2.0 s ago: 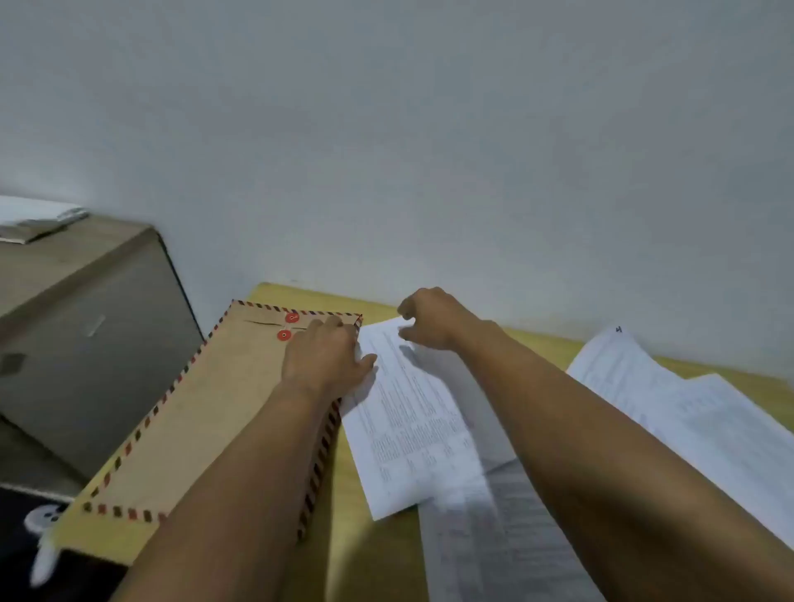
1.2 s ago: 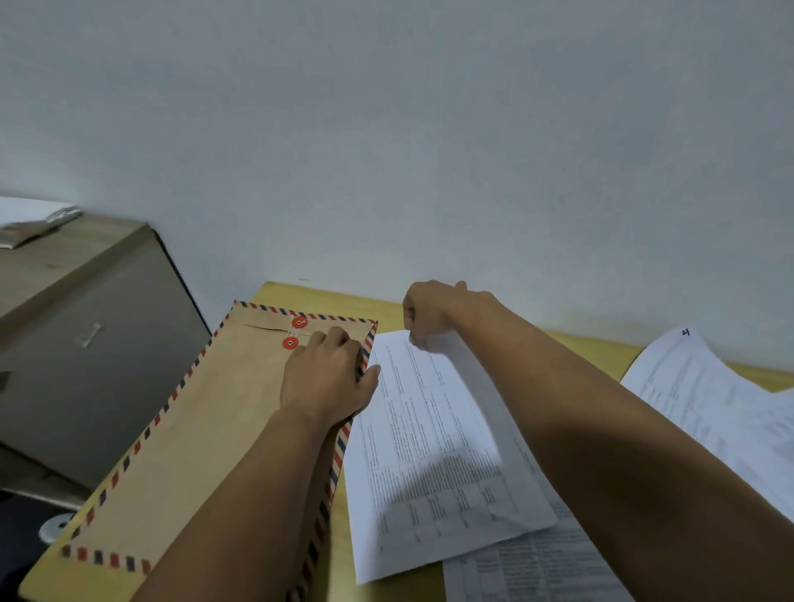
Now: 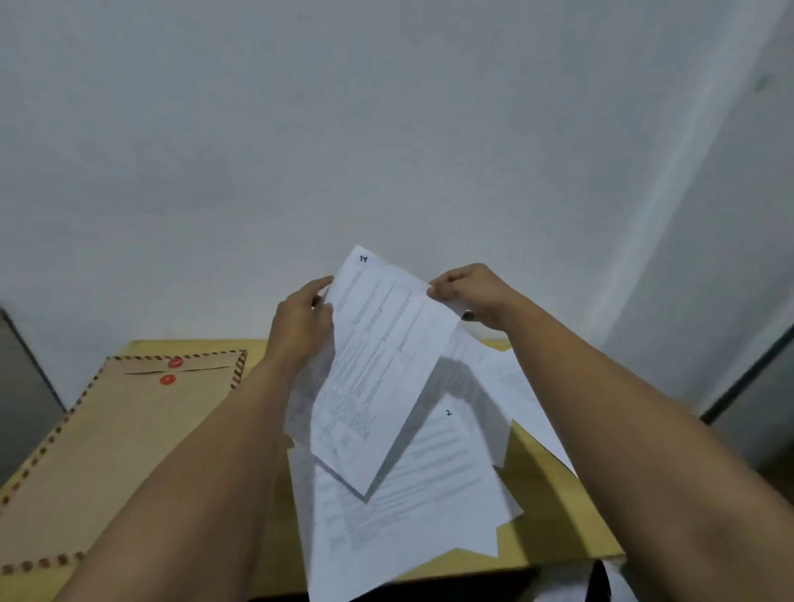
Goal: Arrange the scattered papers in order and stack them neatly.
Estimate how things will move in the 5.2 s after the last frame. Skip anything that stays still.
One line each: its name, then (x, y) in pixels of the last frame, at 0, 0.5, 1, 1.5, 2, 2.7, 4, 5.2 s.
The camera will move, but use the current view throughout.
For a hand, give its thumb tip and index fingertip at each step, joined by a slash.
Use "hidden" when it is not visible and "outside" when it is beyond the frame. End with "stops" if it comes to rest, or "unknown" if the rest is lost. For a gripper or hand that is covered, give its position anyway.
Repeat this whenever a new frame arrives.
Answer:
printed paper sheet numbered 1: (366, 366) (395, 401) (353, 432) (346, 430) (340, 432) (347, 418) (391, 392) (405, 362)
printed paper sheet numbered 2: (397, 496) (397, 496) (397, 496) (389, 511) (390, 504) (423, 451) (496, 376) (325, 478)
left hand: (324, 305)/(332, 279) (377, 298)/(389, 284) (333, 335)/(350, 320) (327, 338)/(345, 323) (321, 333)/(342, 315) (334, 314)/(355, 299) (363, 296)/(393, 274) (387, 272)/(398, 271)
right hand: (430, 294)/(432, 296) (510, 356)/(504, 362) (441, 422)/(455, 407) (462, 412)/(457, 419) (444, 420)/(465, 416) (463, 343)/(458, 348) (445, 267)/(440, 264) (442, 258)/(446, 247)

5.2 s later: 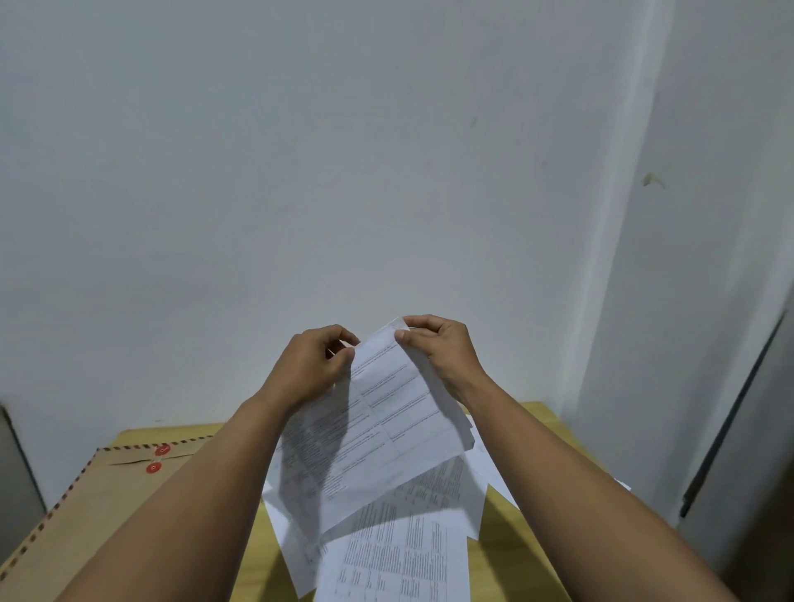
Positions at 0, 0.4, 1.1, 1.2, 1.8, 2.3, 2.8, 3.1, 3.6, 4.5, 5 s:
printed paper sheet numbered 1: (362, 428) (371, 456) (419, 506) (421, 506) (437, 481) (409, 434) (377, 443) (373, 443) (384, 414) (333, 431) (320, 520)
printed paper sheet numbered 3: (543, 470) (543, 470) (543, 470) (552, 454) (564, 426) (534, 400) (496, 419) hidden hidden hidden hidden
left hand: (350, 349)/(359, 348) (374, 354)/(388, 348) (419, 421)/(439, 416) (421, 421)/(440, 415) (439, 398)/(456, 391) (404, 343)/(425, 333) (371, 349)/(392, 338) (365, 352)/(381, 342) (369, 342)/(377, 340) (340, 327)/(347, 320) (310, 422)/(321, 415)
right hand: (396, 334)/(401, 325) (417, 350)/(421, 343) (581, 459)/(605, 466) (588, 482)/(619, 487) (582, 409)/(584, 409) (487, 322)/(482, 328) (437, 329)/(426, 338) (416, 337)/(412, 338) (415, 325)/(409, 321) (391, 334)/(387, 320) (365, 426)/(359, 414)

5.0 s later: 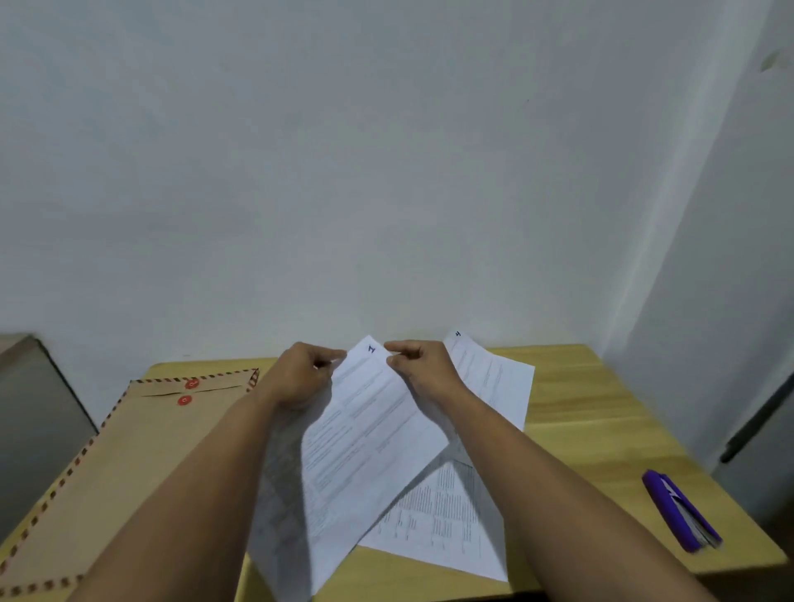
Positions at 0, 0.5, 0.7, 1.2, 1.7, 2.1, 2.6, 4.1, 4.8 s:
printed paper sheet numbered 1: (347, 459) (364, 451) (371, 435) (374, 426) (379, 400) (380, 381) (379, 375) (247, 457) (230, 478)
printed paper sheet numbered 4: (486, 397) (465, 411) (469, 405) (471, 415) (466, 349) (479, 342) (484, 338) hidden hidden
printed paper sheet numbered 5: (440, 511) (440, 511) (440, 511) (440, 511) (440, 511) (440, 511) (440, 511) (440, 511) (356, 499)
left hand: (335, 363)/(346, 355) (349, 372)/(365, 363) (358, 365)/(375, 355) (361, 359)/(379, 348) (369, 314)/(382, 305) (360, 296)/(375, 280) (357, 292)/(378, 270) (221, 360)/(239, 343) (211, 391)/(229, 375)
right hand: (393, 368)/(386, 355) (460, 354)/(460, 345) (460, 357)/(473, 349) (467, 350)/(462, 349) (434, 302)/(433, 304) (431, 280)/(424, 288) (431, 279)/(422, 283) (371, 357)/(364, 348) (353, 416)/(362, 411)

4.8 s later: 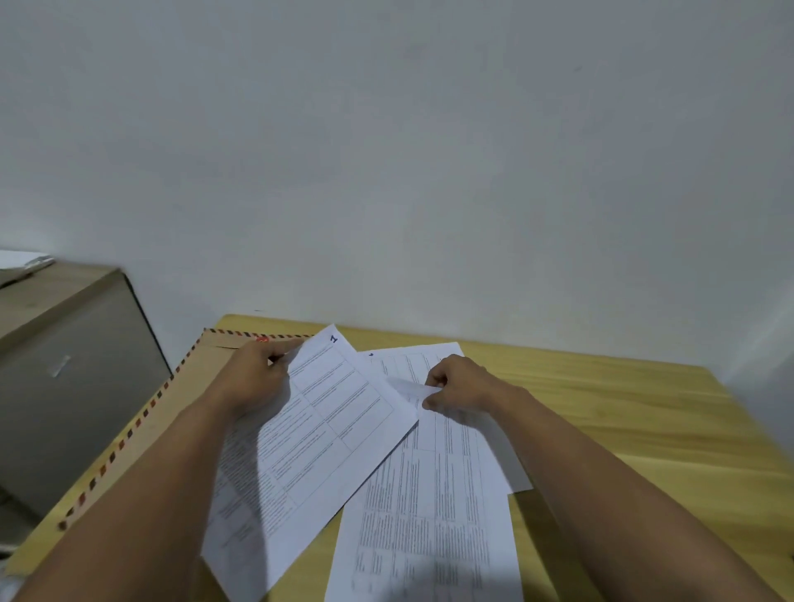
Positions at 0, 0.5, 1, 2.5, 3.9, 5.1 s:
printed paper sheet numbered 1: (298, 453) (345, 411) (445, 391) (479, 363) (349, 447) (383, 414)
printed paper sheet numbered 5: (428, 503) (478, 450) (663, 340) hidden hidden hidden
printed paper sheet numbered 6: (409, 366) (409, 366) (409, 366) (409, 366) (444, 453) (474, 331)
left hand: (286, 357)/(304, 342) (332, 307)/(353, 288) (435, 262)/(470, 232) (452, 257)/(485, 225) (321, 373)/(358, 359) (355, 327)/(385, 304)
right hand: (429, 408)/(438, 403) (503, 331)/(498, 321) (577, 256)/(566, 255) (581, 274)/(578, 232) (416, 372)/(403, 351) (478, 308)/(466, 326)

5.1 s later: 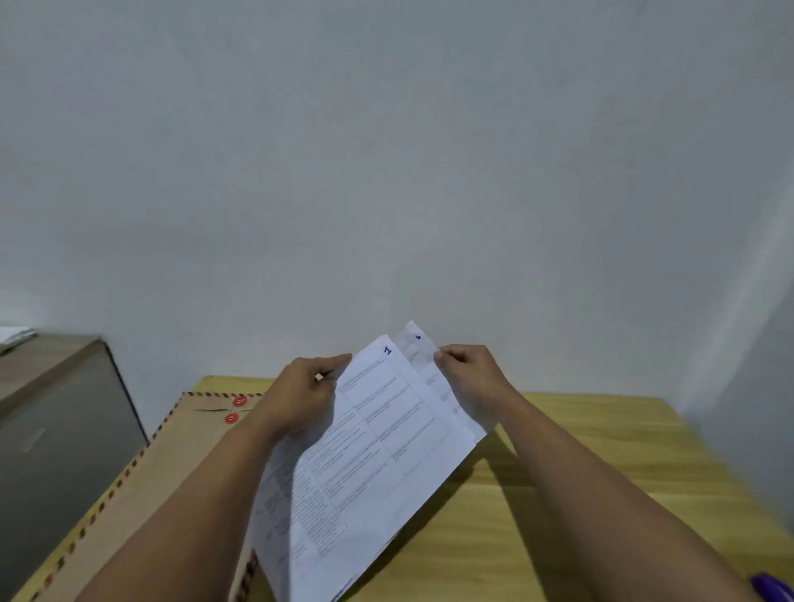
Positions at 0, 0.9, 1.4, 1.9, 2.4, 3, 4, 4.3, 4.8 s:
printed paper sheet numbered 1: (354, 465) (432, 456) (448, 451) (478, 416) (506, 407) (512, 425) (502, 524) (492, 515) (488, 520)
left hand: (325, 382)/(353, 358) (389, 316)/(414, 287) (397, 314)/(411, 274) (427, 318)/(439, 283) (435, 317)/(451, 258) (444, 322)/(467, 278) (478, 462)/(484, 456) (480, 464)/(506, 449) (502, 465)/(504, 446)
right hand: (439, 357)/(428, 374) (491, 324)/(473, 309) (505, 316)/(481, 309) (529, 301)/(516, 259) (556, 301)/(577, 253) (558, 309)/(539, 277) (543, 457)/(551, 458) (546, 453)/(546, 446) (723, 558)/(769, 552)

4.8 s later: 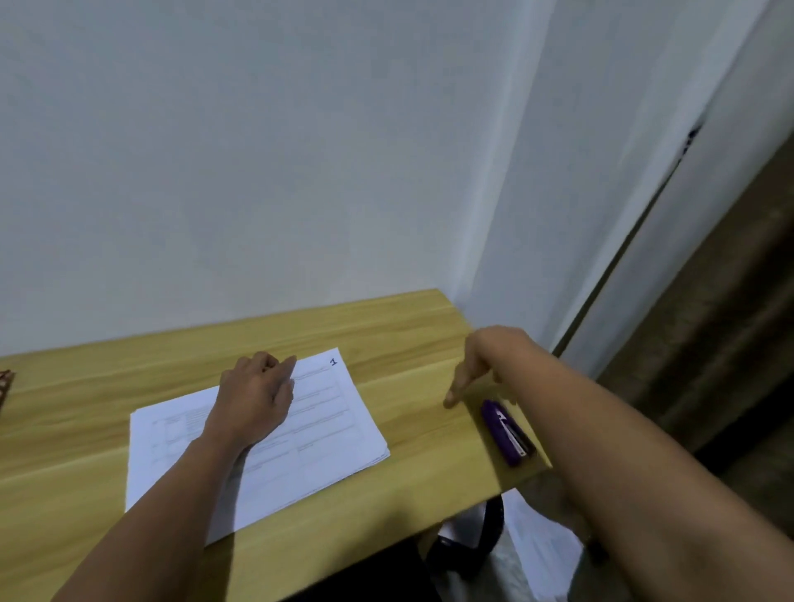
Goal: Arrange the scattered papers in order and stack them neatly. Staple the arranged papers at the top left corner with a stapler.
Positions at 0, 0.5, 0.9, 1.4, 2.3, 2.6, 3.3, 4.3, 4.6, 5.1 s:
purple stapler: (507, 432) (410, 380) (371, 386) (371, 374) (365, 367) (346, 362) (351, 362) (346, 366) (347, 366) (361, 357)
right hand: (454, 401)/(481, 386) (402, 372)/(410, 373) (378, 402)/(371, 383) (352, 382)/(365, 378) (352, 374)/(359, 371) (337, 370)/(340, 366) (341, 367)/(344, 364) (322, 371)/(357, 367) (323, 371)/(357, 368) (338, 371)/(366, 363)

